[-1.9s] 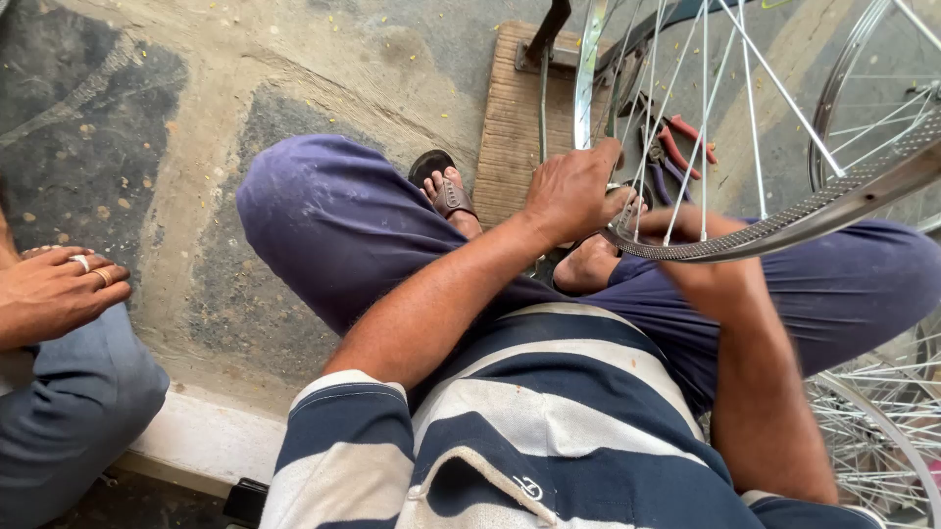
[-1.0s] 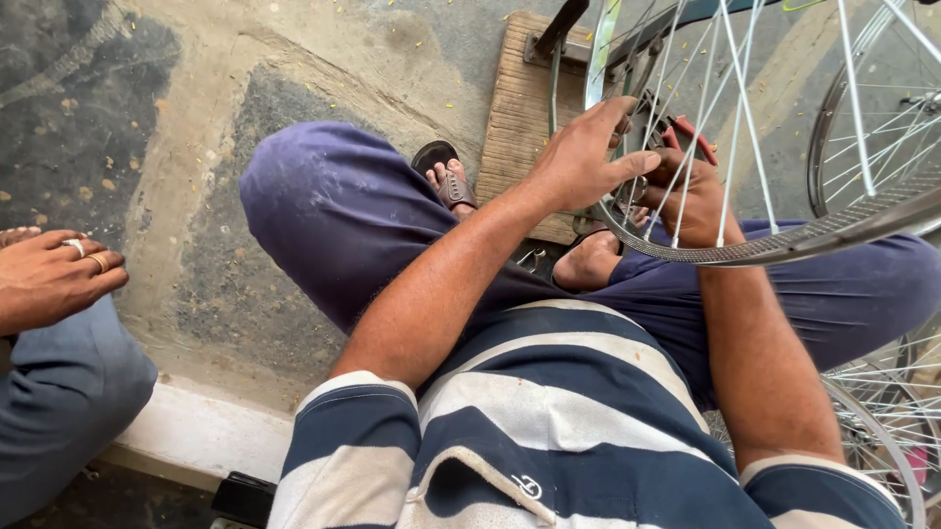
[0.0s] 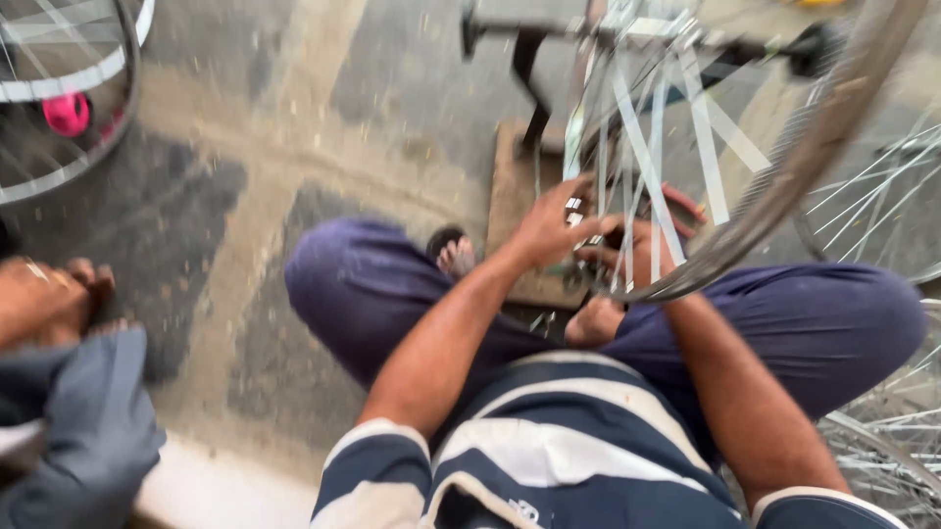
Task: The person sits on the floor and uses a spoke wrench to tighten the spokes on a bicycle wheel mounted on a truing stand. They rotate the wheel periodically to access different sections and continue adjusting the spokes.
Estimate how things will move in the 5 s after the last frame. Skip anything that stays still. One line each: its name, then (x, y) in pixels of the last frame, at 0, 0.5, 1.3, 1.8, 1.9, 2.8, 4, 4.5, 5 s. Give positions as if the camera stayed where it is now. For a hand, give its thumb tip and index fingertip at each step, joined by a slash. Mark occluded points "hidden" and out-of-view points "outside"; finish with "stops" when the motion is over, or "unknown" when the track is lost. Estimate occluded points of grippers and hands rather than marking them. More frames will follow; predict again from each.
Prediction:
silver spoked bicycle wheel: (698, 81) (678, 155) (675, 166) (676, 164) (677, 167) (679, 162) (672, 169) (652, 208) (653, 210)
round metal spoke wrench: (608, 250) (607, 251) (589, 252) (589, 251) (583, 253) (587, 247) hidden hidden (605, 201)
left hand: (609, 225)/(591, 172) (606, 217)/(564, 158) (608, 223)/(578, 166) (606, 222)/(578, 166) (606, 221)/(577, 167) (586, 218)/(586, 206) (638, 302)/(622, 271) (552, 312)/(556, 285) (562, 313)/(561, 293)
right hand: (586, 254)/(590, 236) (614, 254)/(620, 236) (598, 246)/(596, 228) (601, 253)/(588, 235) (591, 252)/(584, 236) (587, 243)/(581, 228) (597, 208)/(600, 197) (611, 215)/(612, 205) (600, 216)/(606, 204)

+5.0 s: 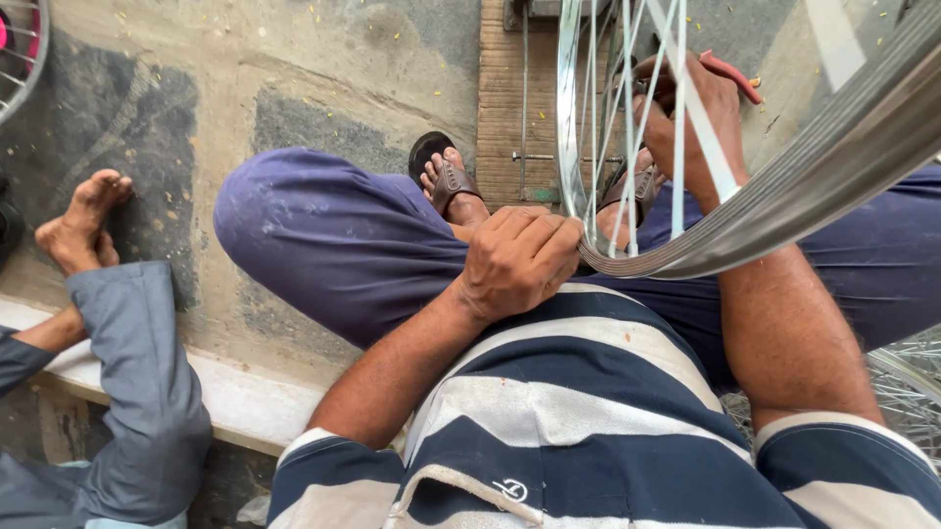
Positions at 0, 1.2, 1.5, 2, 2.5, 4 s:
silver spoked bicycle wheel: (713, 96) (735, 39) (747, 23) (735, 23) (745, 25) (753, 25)
round metal spoke wrench: (647, 73) hidden hidden hidden hidden (625, 119)
left hand: (578, 244)/(576, 221) (626, 84)/(628, 45) (636, 76)/outside (640, 86)/outside (644, 91)/outside (632, 70)/outside
right hand: (639, 97)/(648, 77) (588, 137)/(589, 101) (615, 132)/(611, 102) (596, 123)/(606, 99) (573, 129)/(587, 76) (626, 108)/(630, 68)

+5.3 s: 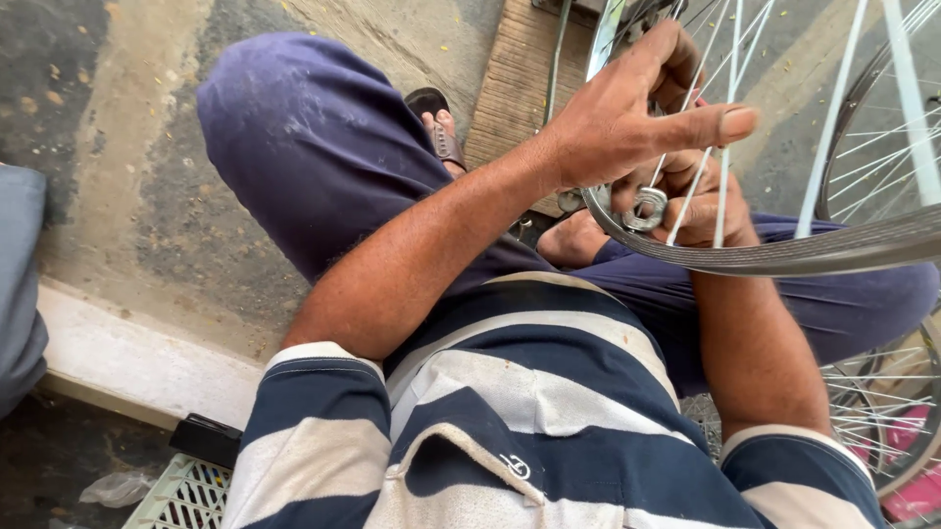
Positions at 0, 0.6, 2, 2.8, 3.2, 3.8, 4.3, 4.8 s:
silver spoked bicycle wheel: (779, 96) (787, 107) (737, 78) (803, 56) (800, 75) (777, 84) (758, 101) (745, 109)
round metal spoke wrench: (644, 209) (627, 193) hidden (587, 183) (590, 191) (614, 174) hidden hidden
left hand: (724, 136)/(698, 79) (706, 149)/(685, 86) (684, 130)/(653, 36) (687, 139)/(657, 39) (699, 142)/(670, 28) (687, 140)/(655, 34) (659, 150)/(636, 54) (661, 143)/(645, 54)
right hand: (682, 209)/(639, 179) (658, 201)/(629, 161) (637, 153)/(637, 135) (608, 173)/(614, 130) (597, 179)/(605, 125) (596, 186)/(602, 153) (647, 166)/(656, 134) (601, 154)/(610, 127)

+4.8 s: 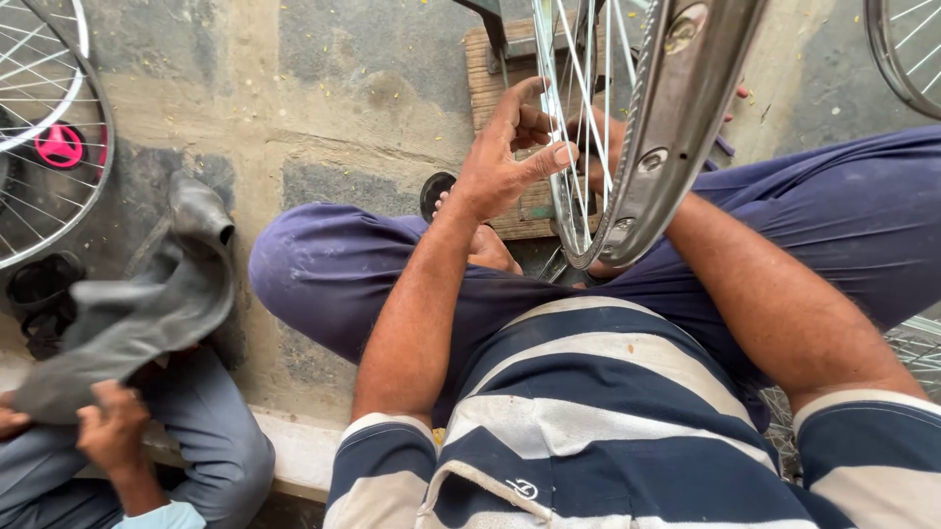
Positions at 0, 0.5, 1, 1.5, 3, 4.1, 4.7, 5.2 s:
silver spoked bicycle wheel: (640, 88) outside (624, 47) (635, 104) (608, 76) (596, 51) (638, 39) (620, 45)
round metal spoke wrench: hidden hidden hidden hidden (541, 199) hidden (633, 99) (605, 140)
left hand: (566, 160)/(539, 84) (577, 168)/(551, 93) (550, 150)/(527, 100) (559, 158)/(538, 101) (557, 161)/(536, 96) (547, 145)/(541, 83) (551, 119)/(553, 87) (548, 122)/(546, 86)
right hand: (566, 169)/(565, 142) (576, 182)/(569, 149) (568, 191)/(561, 163) (561, 164)/(555, 133) (551, 203)/(543, 181) (541, 91)/(534, 94) (631, 104)/(619, 91) (597, 152)/(579, 120)

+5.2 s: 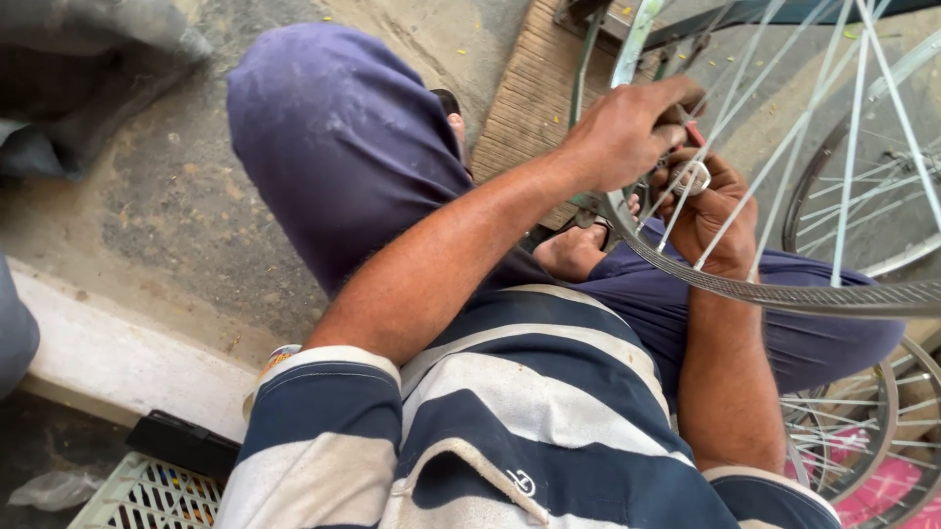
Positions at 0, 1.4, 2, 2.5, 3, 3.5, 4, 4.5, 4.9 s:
silver spoked bicycle wheel: (801, 110) (786, 137) (798, 133) (791, 130) (790, 144) (817, 121) outside (891, 125) (745, 189)
round metal spoke wrench: (691, 178) (632, 202) (630, 187) (652, 184) hidden hidden hidden hidden hidden
left hand: (677, 131)/(695, 96) (676, 134)/(698, 99) (666, 136)/(690, 104) (687, 147)/(661, 60) (693, 170)/(663, 89) (694, 170)/(670, 90) (684, 161)/(665, 93) (742, 310)/(764, 275) (579, 273)/(602, 238)
right hand: (675, 183)/(681, 146) (653, 207)/(630, 180) (610, 198)/(623, 187) (649, 200)/(661, 186) (625, 176)/(629, 162) (632, 207)/(621, 176) (614, 206)/(621, 167) (712, 205)/(717, 192) (688, 192)/(698, 181)

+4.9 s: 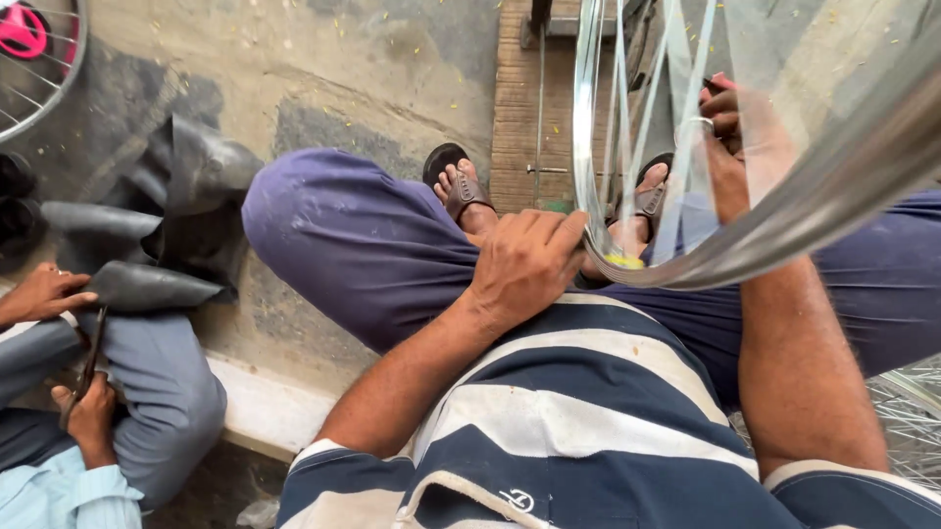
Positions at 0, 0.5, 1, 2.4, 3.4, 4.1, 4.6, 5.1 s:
silver spoked bicycle wheel: (720, 103) (719, 128) (715, 123) (705, 127) (749, 48) (737, 41) (736, 39) (747, 33)
round metal spoke wrench: hidden hidden hidden hidden hidden (631, 167) (671, 201) (631, 178)
left hand: (578, 257)/(579, 218) (587, 260)/(582, 227) (647, 330)/(618, 261) (588, 255)/(590, 232) (637, 116)/(612, 60) (648, 149)/(633, 90) (675, 142)/(673, 104) (637, 114)/(638, 83)
right hand: (686, 124)/(697, 106) (624, 185)/(628, 167) (627, 184)/(629, 178) (629, 154)/(633, 160) (631, 157)/(616, 133) (617, 174)/(622, 150) (698, 202)/(651, 143) (620, 193)/(618, 156)

